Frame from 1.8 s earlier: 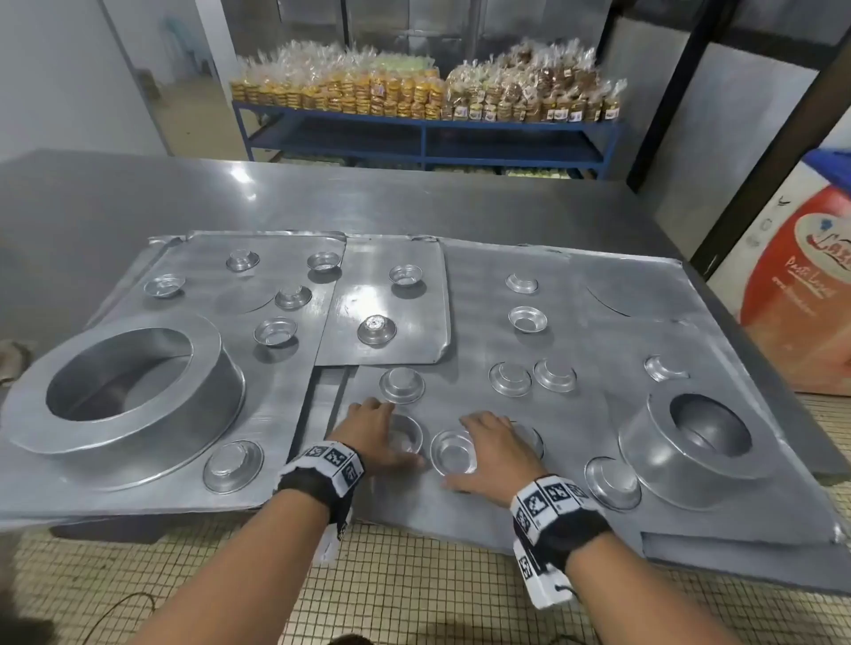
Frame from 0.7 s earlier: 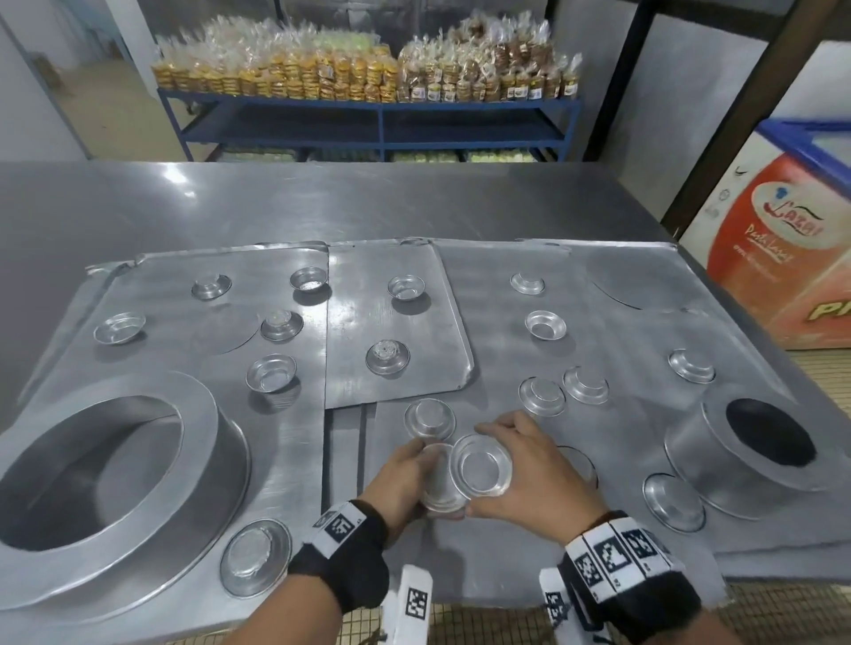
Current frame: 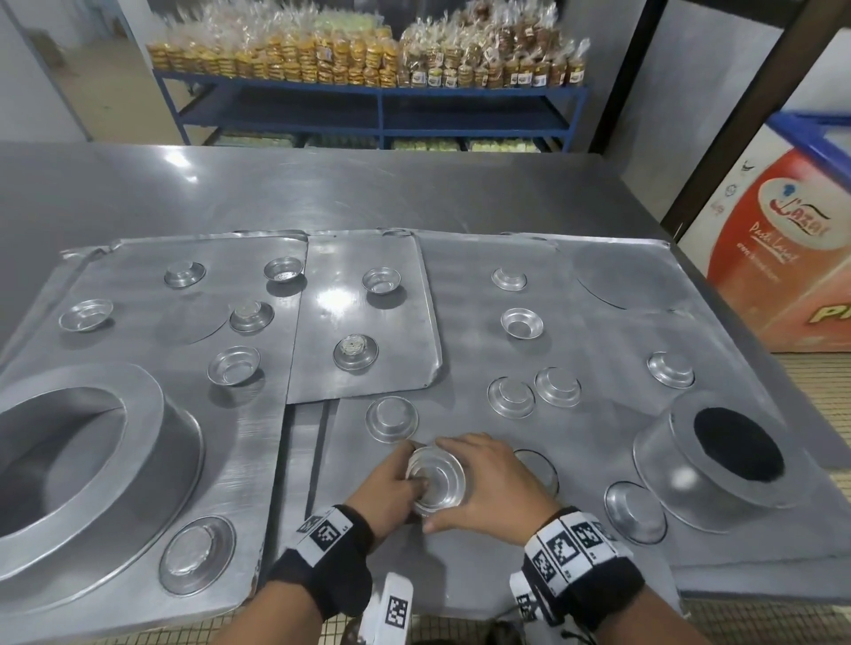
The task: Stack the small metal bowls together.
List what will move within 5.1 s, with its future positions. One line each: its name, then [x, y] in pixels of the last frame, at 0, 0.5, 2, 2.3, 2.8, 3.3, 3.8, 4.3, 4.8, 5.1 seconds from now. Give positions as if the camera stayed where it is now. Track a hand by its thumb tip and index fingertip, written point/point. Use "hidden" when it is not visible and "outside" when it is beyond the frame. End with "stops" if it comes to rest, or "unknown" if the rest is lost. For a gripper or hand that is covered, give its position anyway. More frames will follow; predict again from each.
small metal bowl: [435, 480] [453, 478] hidden hidden hidden hidden hidden hidden hidden hidden
small metal bowl: [535, 472] [525, 474] [482, 478] [504, 482] [526, 485] [523, 481] hidden hidden hidden hidden
small metal bowl: [636, 511] [636, 511] [636, 511] [620, 504] [619, 512] [597, 480] [516, 463] [475, 467] [439, 467] [422, 472]
left hand: [427, 488]/[438, 461] [437, 495]/[462, 457] [472, 486]/[491, 458] [497, 491]/[515, 462] [518, 495]/[537, 468] [519, 491]/[535, 464] [524, 456]/[526, 451] [475, 472]/[489, 447] [433, 472]/[449, 444] [419, 477]/[433, 443]
right hand: [418, 533]/[432, 436] [513, 506]/[524, 448] [536, 511]/[528, 449] [624, 521]/[602, 460] [642, 521]/[622, 495] [595, 505]/[599, 453] [522, 499]/[547, 446] [498, 506]/[507, 464] [500, 418]/[508, 377] [495, 416]/[503, 382]

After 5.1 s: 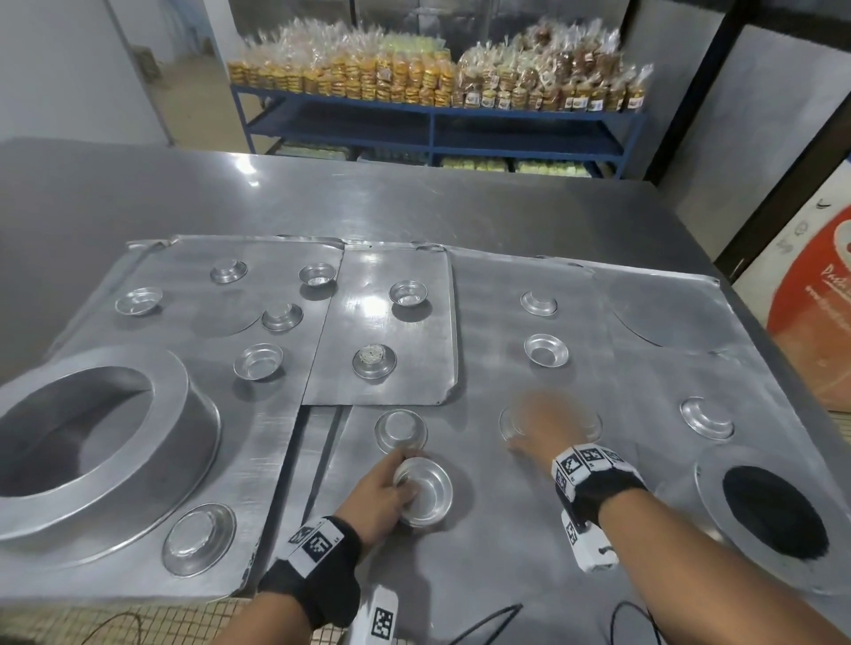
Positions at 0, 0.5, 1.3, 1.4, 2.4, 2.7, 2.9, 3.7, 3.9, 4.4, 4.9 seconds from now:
small metal bowl: [516, 424] [483, 434] [431, 486] [432, 486] [427, 485] [426, 489] [412, 502] hidden hidden hidden hidden
small metal bowl: [585, 424] [585, 424] [585, 424] [585, 424] [537, 406] [457, 436] [422, 460] [352, 482] [342, 485] [331, 488] [347, 499]
small metal bowl: [400, 431] [400, 431] [400, 431] [400, 431] [400, 431] [400, 431] [400, 431] [400, 431] [399, 431] [396, 425] [371, 447]
left hand: [416, 495]/[435, 463] [419, 478]/[432, 460] [431, 483]/[441, 460] [432, 483]/[442, 458] [428, 483]/[437, 460] [425, 444]/[433, 447] [420, 450]/[424, 449] [350, 480]/[358, 460] [335, 488]/[347, 464] [329, 489]/[340, 465] [350, 447]/[360, 453]
right hand: [507, 443]/[519, 408] [465, 454]/[487, 408] [448, 527]/[455, 478] [468, 510]/[464, 451] [521, 425]/[550, 394] [448, 465]/[467, 413] [422, 497]/[435, 439] [397, 479]/[388, 427] [390, 452]/[395, 404] [382, 452]/[395, 407] [355, 481]/[376, 419]

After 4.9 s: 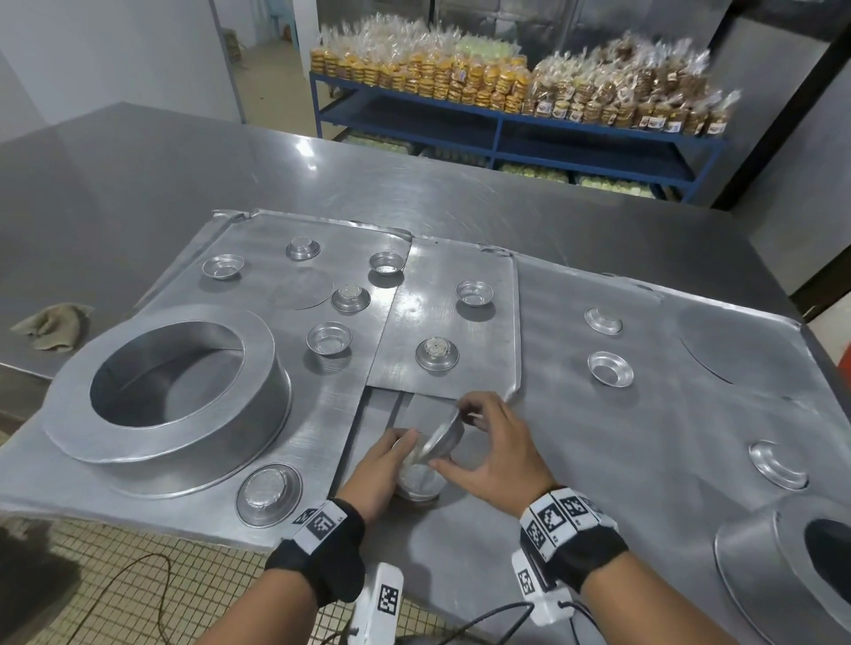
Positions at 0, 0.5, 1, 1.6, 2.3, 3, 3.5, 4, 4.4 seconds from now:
small metal bowl: [440, 436] [416, 452] [392, 449] [381, 457] [392, 451] hidden hidden hidden hidden
small metal bowl: [436, 354] [436, 354] [436, 354] [430, 352] [423, 388] [456, 442] [487, 449] [490, 455] [482, 457]
left hand: [424, 432]/[427, 440] [418, 456]/[421, 432] [389, 451]/[396, 427] [376, 460]/[385, 430] [391, 413]/[398, 422] [465, 439]/[460, 428] [480, 461]/[491, 432] [485, 468]/[504, 441] [478, 469]/[494, 440]
right hand: [431, 465]/[454, 409] [426, 489]/[435, 441] [426, 395]/[434, 369] [422, 362]/[441, 342] [408, 412]/[424, 361] [467, 478]/[485, 441] [502, 483]/[518, 448] [532, 426]/[536, 406] [616, 372]/[642, 380]

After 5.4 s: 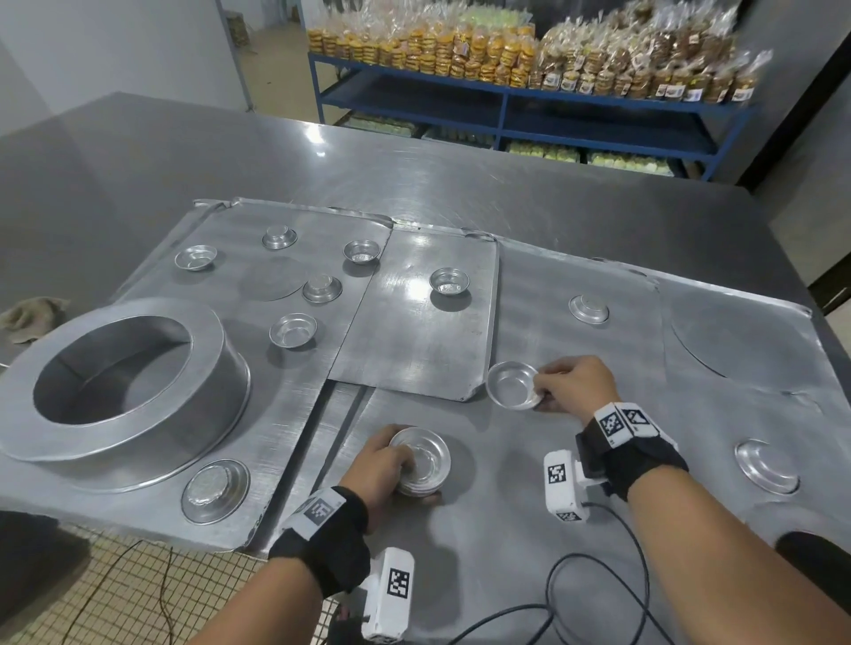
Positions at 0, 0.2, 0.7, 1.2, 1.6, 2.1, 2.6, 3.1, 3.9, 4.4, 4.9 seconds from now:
small metal bowl: [513, 386] [475, 421] [437, 466] [448, 475] [465, 484] [476, 493] stops
small metal bowl: [214, 491] [214, 491] [214, 491] [214, 491] [214, 491] [214, 491] [214, 491] hidden hidden [221, 450] [289, 447]
small metal bowl: [293, 331] [293, 331] [293, 331] [293, 331] [293, 331] [293, 331] [293, 331] [293, 331] [285, 331] [306, 339] [333, 397]
left hand: [409, 472]/[428, 440] [419, 434]/[433, 439] [440, 464]/[442, 450] [444, 471]/[456, 454] [446, 491]/[459, 483] [452, 489]/[468, 483] [380, 439]/[377, 427] [230, 474]/[230, 462] [233, 487]/[222, 471] [212, 440]/[213, 452] [281, 410]/[286, 425]
right hand: [540, 393]/[534, 383] [503, 421]/[496, 408] [466, 460]/[458, 452] [458, 477]/[460, 461] [474, 495]/[481, 473] [487, 507]/[496, 493] [459, 448]/[466, 443] [303, 396]/[310, 384] [258, 352]/[291, 324] [294, 371]/[310, 322] [322, 441]/[334, 363]

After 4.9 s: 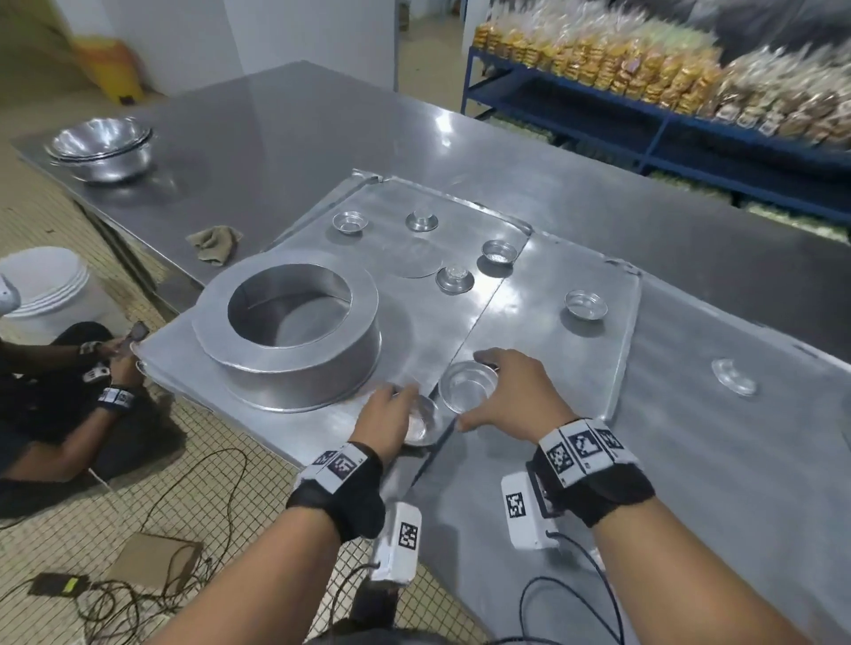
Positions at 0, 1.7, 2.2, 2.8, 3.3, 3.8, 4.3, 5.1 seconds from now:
small metal bowl: [468, 387] [680, 464] [715, 455] [704, 458] [674, 463] hidden hidden hidden
small metal bowl: outside outside outside outside [795, 462] [656, 453] [622, 447] [604, 404]
left hand: [426, 386]/[420, 400] [673, 465]/[694, 453] [713, 456]/[728, 447] [703, 459]/[720, 449] [675, 455]/[685, 453] [637, 458]/[652, 451] [609, 441]/[633, 438] [591, 403]/[607, 396]
right hand: [459, 427]/[477, 356] [846, 527]/outside unknown

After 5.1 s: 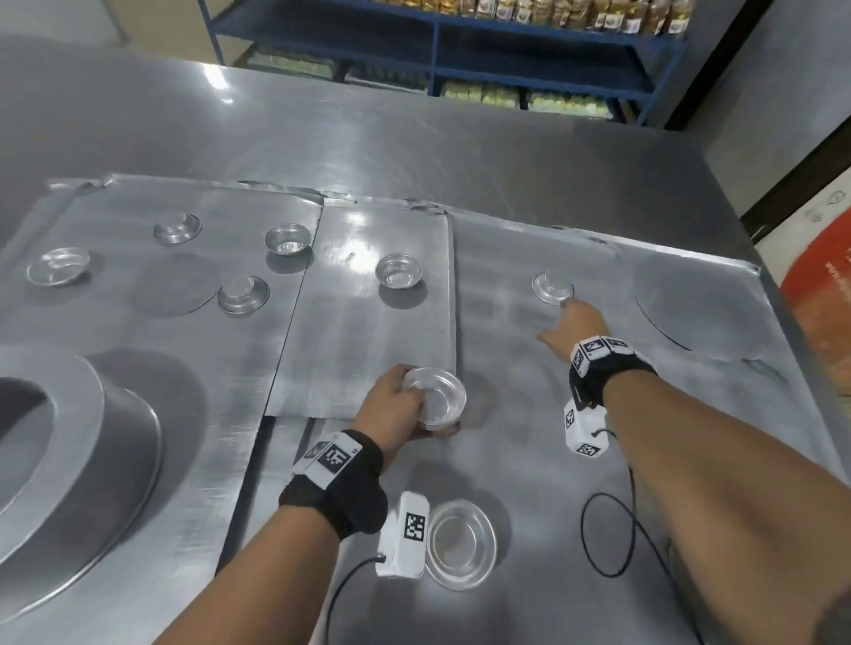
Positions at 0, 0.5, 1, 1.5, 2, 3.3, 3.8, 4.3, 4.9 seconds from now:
small metal bowl: [433, 398] [420, 383] [419, 392] [421, 411] [396, 438] hidden hidden hidden hidden
small metal bowl: [553, 287] [545, 285] [542, 291] [485, 351] [420, 397] [315, 417] [305, 418] [312, 425] hidden
small metal bowl: [399, 271] [399, 271] [399, 271] [399, 271] [399, 271] [397, 272] [382, 283] [322, 375] [258, 407]
left hand: [421, 402]/[436, 384] [403, 393]/[422, 376] [403, 398]/[418, 379] [418, 395]/[423, 392] [384, 364]/[423, 386] [305, 421]/[321, 393] [294, 431]/[307, 401] [284, 362]/[312, 378] [238, 424]/[248, 395]
right hand: [539, 330]/[561, 317] [542, 297]/[556, 294] [528, 302]/[563, 282] [466, 374]/[508, 326] [418, 449]/[453, 409] [412, 280]/[424, 282] [402, 281]/[403, 279] [341, 355]/[329, 354] [262, 396]/[253, 383]

